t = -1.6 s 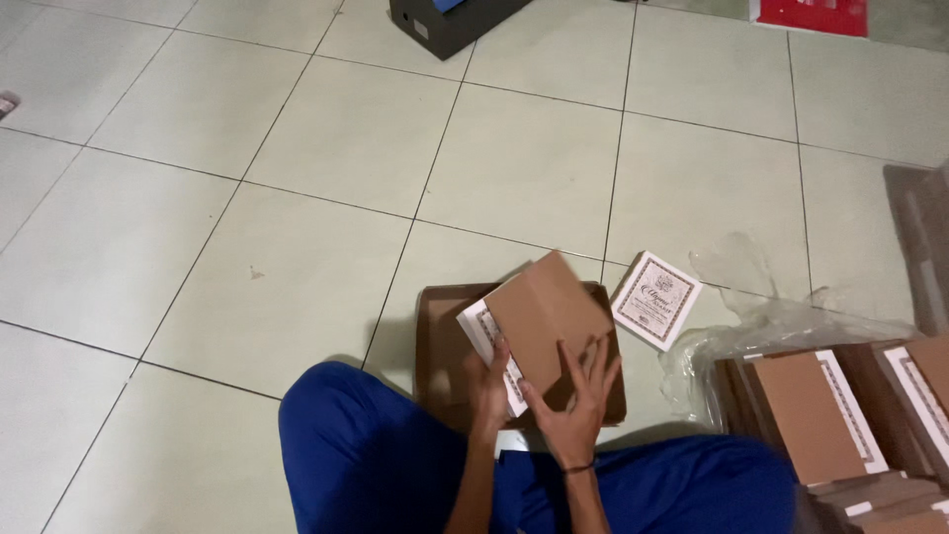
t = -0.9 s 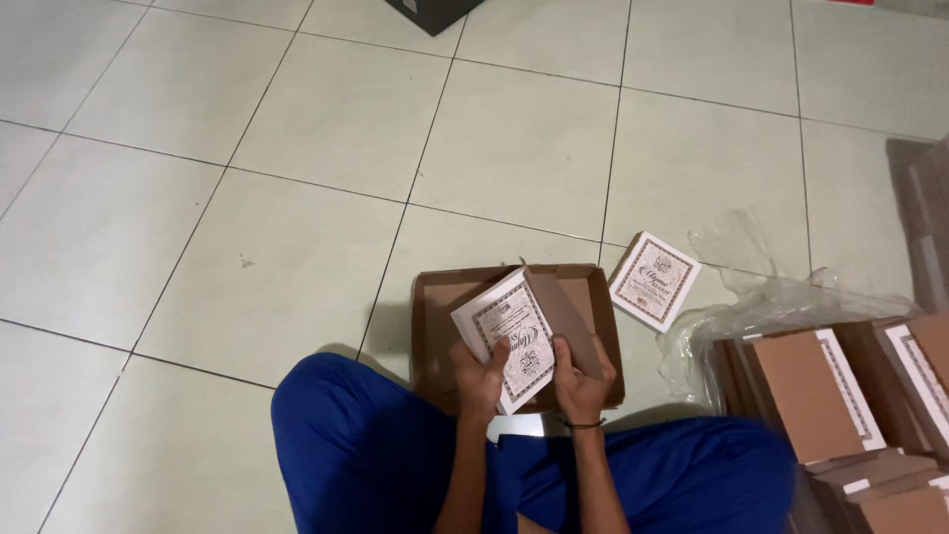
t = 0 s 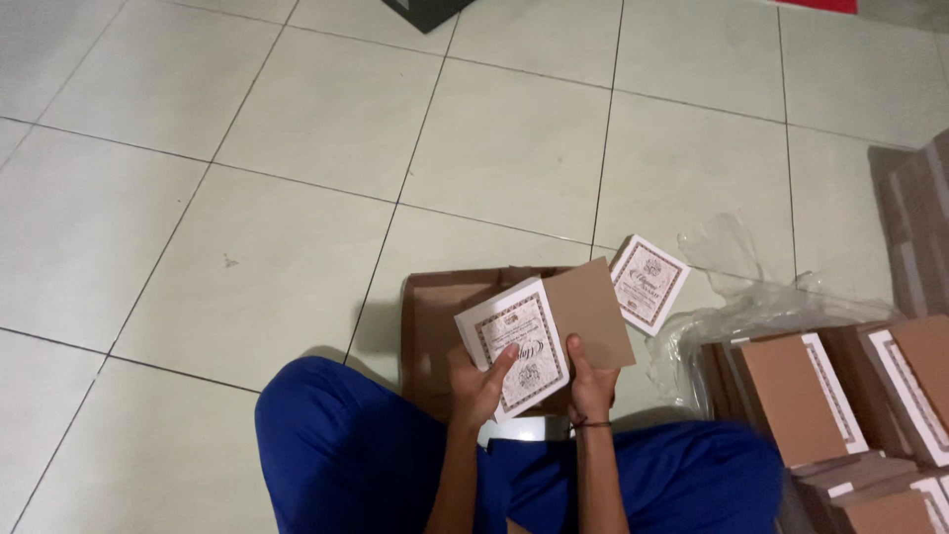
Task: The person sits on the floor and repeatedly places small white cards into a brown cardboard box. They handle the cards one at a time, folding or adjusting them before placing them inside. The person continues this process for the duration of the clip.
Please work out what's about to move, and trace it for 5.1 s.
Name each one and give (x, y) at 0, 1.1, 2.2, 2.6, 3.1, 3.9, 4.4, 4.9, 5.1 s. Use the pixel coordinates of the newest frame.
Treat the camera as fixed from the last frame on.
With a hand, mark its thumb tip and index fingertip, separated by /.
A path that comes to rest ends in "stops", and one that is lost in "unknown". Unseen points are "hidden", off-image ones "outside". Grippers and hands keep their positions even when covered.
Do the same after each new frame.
white booklet with ornate border: (516, 349) (526, 345) (532, 365) (532, 370) (526, 369) (517, 375) (494, 352) (487, 353) (466, 344)
brown paper wrapper: (589, 316) (593, 339) (611, 354) (614, 356) (599, 357) (613, 361) (565, 322) (624, 314) (667, 322)
left hand: (523, 353)/(512, 348) (531, 366)/(502, 352) (531, 378)/(526, 364) (530, 381)/(528, 367) (530, 371)/(512, 354) (531, 386)/(496, 355) (490, 353)/(480, 349) (471, 348)/(453, 341) (452, 340)/(435, 343)
right hand: (576, 343)/(593, 333) (579, 344)/(581, 350) (582, 350)/(597, 336) (583, 355)/(597, 336) (573, 351)/(577, 351) (593, 345)/(604, 342) (572, 369)/(579, 358) (635, 347)/(631, 386) (683, 357)/(682, 359)

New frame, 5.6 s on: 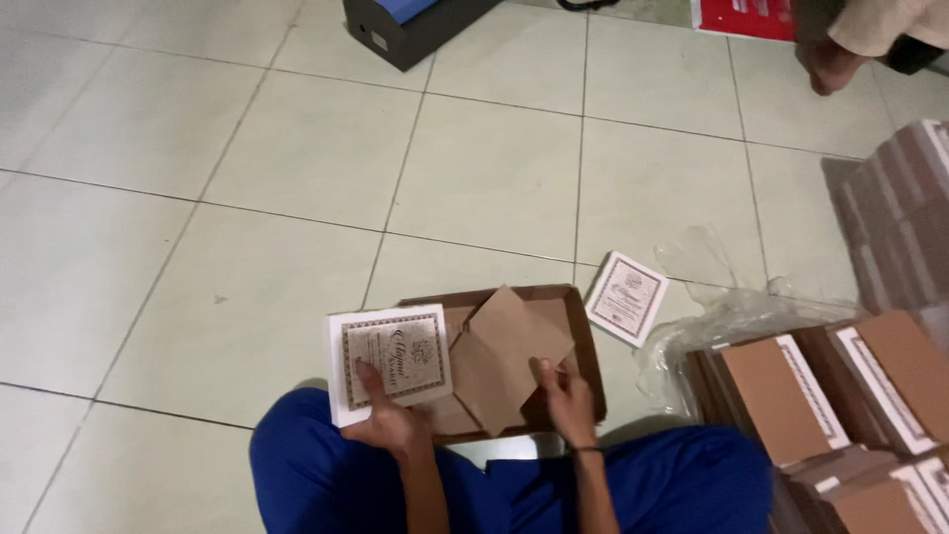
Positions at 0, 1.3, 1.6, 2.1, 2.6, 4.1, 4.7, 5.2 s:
shallow brown cardboard box: (501, 365) (500, 356) (496, 357) (484, 356) (481, 350) (540, 327) stops
white booklet with ornate border: (390, 360) (629, 292) (614, 289) (606, 286) (617, 369) hidden hidden hidden
brown paper wrapper: (509, 356) (532, 308) stops
white booklet with ornate border: (626, 298) (626, 298) (638, 263) (636, 264) (676, 347) hidden hidden hidden
white booklet with ornate border: (786, 398) (786, 398) (786, 398) (786, 398) (786, 398) (786, 398) (779, 381) (510, 393)
brown paper wrapper: (774, 400) (774, 400) (774, 400) (774, 400) (774, 400) (774, 400) (787, 374) (524, 392)
left hand: (369, 368)/(353, 368) (559, 369)/(558, 359) (560, 370)/(562, 360) (560, 371)/(565, 372) (580, 399)/(538, 349) (582, 412)/(592, 400) (604, 406)/(608, 413) (505, 368)/(496, 362)
right hand: (551, 369)/(567, 380) (609, 292)/(650, 314) (599, 298)/(624, 298) (603, 297)/(615, 284) (613, 396)/(625, 361) unknown

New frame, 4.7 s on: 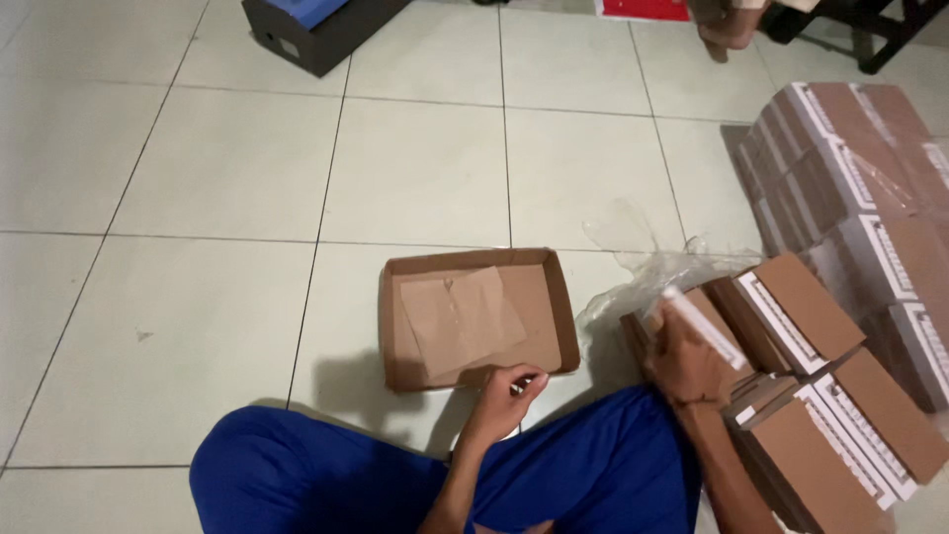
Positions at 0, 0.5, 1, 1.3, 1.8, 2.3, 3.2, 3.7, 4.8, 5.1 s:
white booklet with ornate border: (697, 334) (456, 383) (452, 352) (453, 353) (460, 354) (467, 359) (442, 351) (447, 348) (458, 352) (439, 348)
brown paper wrapper: (703, 326) (469, 380) (466, 335) (470, 343) (510, 337) (521, 341) (506, 317) (511, 318) (524, 311) (505, 317)
left hand: (544, 382)/(549, 387) (448, 360)/(440, 355) (452, 327)/(453, 348) (443, 329)/(445, 351) (454, 332)/(447, 331) (459, 340)/(454, 338) (443, 329)/(428, 337) (451, 329)/(433, 336) (461, 340)/(441, 340) (449, 338)/(428, 334)
right hand: (656, 349)/(663, 322) (505, 428)/(472, 401) (443, 399)/(472, 315) (477, 371)/(486, 316) (511, 356)/(509, 344) (496, 348)/(510, 340) (495, 353)/(502, 353) (499, 347)/(514, 338) (511, 333)/(535, 322) (528, 336)/(554, 307)

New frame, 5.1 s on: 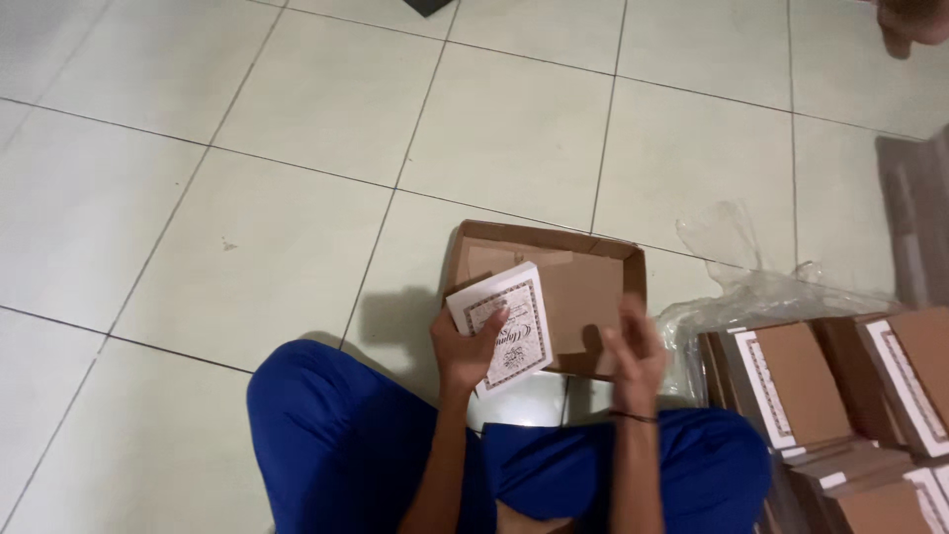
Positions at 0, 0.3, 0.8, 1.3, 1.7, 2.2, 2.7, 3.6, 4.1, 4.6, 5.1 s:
white booklet with ornate border: (501, 328) (531, 346) (529, 352) (499, 326) (509, 336) (497, 343) (515, 339) (519, 318) (523, 321) (531, 327) (536, 349)
brown paper wrapper: (578, 311) (602, 346) (611, 350) (580, 294) (603, 313) (563, 308) (606, 344) (567, 302) (541, 314) (575, 319) (602, 329)
left hand: (513, 319)/(491, 311) (545, 345)/(516, 327) (538, 352)/(517, 338) (497, 313)/(482, 315) (505, 328)/(490, 309) (485, 326)/(469, 311) (520, 346)/(498, 323) (511, 320)/(513, 328) (516, 323)/(520, 340) (534, 329)/(524, 346) (552, 341)/(522, 356)
right hand: (595, 335)/(630, 310) (568, 342)/(599, 315) (588, 337)/(600, 342) (571, 358)/(582, 353) (586, 348)/(616, 332) (567, 370)/(570, 361) (586, 356)/(569, 355) (618, 335)/(623, 329) (520, 348)/(568, 300) (568, 353)/(569, 364) (559, 335)/(583, 328)

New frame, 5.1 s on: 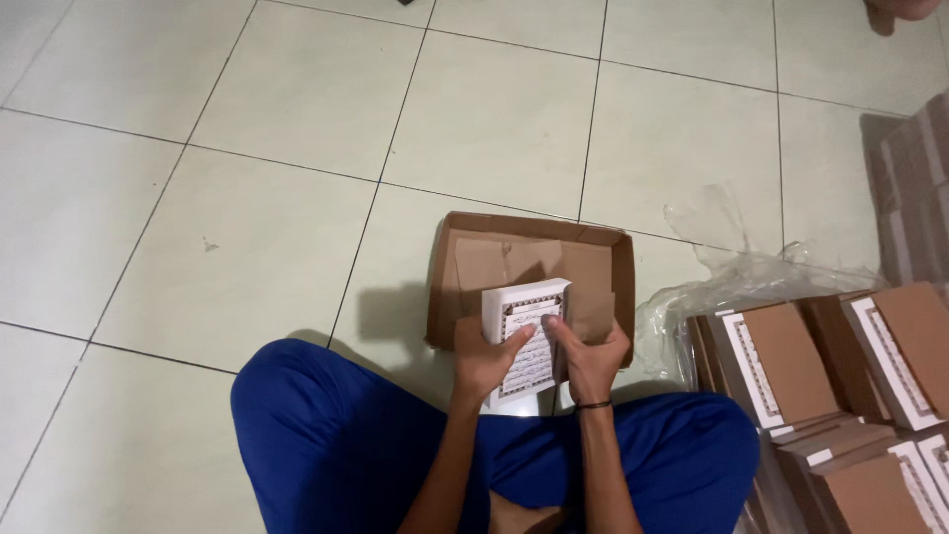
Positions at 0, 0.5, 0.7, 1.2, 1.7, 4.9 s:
white booklet with ornate border: (525, 341) (520, 339) (511, 342) (510, 349) (484, 320) hidden
brown paper wrapper: (590, 319) (593, 326) (588, 327) (590, 334) (564, 292) (567, 276)
left hand: (540, 333)/(511, 349) (531, 332)/(503, 352) (524, 332)/(497, 350) (525, 342)/(502, 353) (487, 312)/(480, 319) (555, 338)/(566, 345)
right hand: (548, 327)/(572, 319) (566, 319)/(573, 337) (563, 323)/(576, 348) (569, 323)/(568, 326) (553, 353)/(563, 346) (882, 487)/(905, 506)

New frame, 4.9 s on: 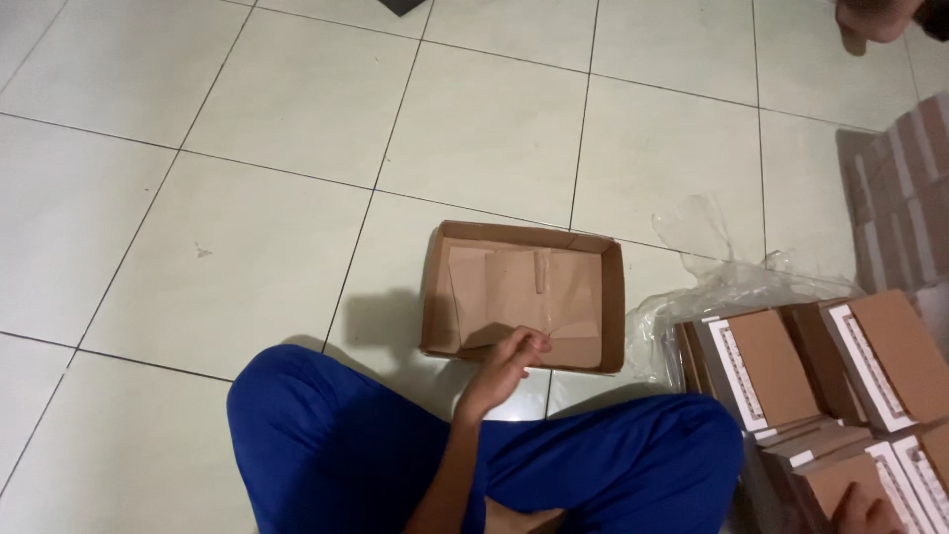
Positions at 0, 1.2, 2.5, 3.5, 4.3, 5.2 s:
white booklet with brown paper cover: (863, 495) (678, 402) (496, 336) (485, 337) (484, 340) (511, 337)
left hand: (539, 345)/(549, 351) (637, 420)/(632, 367) (501, 338)/(489, 328) (480, 340)/(467, 332) (488, 342)/(478, 335) (506, 355)/(493, 342)
right hand: (849, 486)/(870, 504) (637, 440)/(710, 395) (552, 345)/(567, 343) (537, 347)/(562, 332) (529, 350)/(551, 337) (568, 341)/(634, 317)

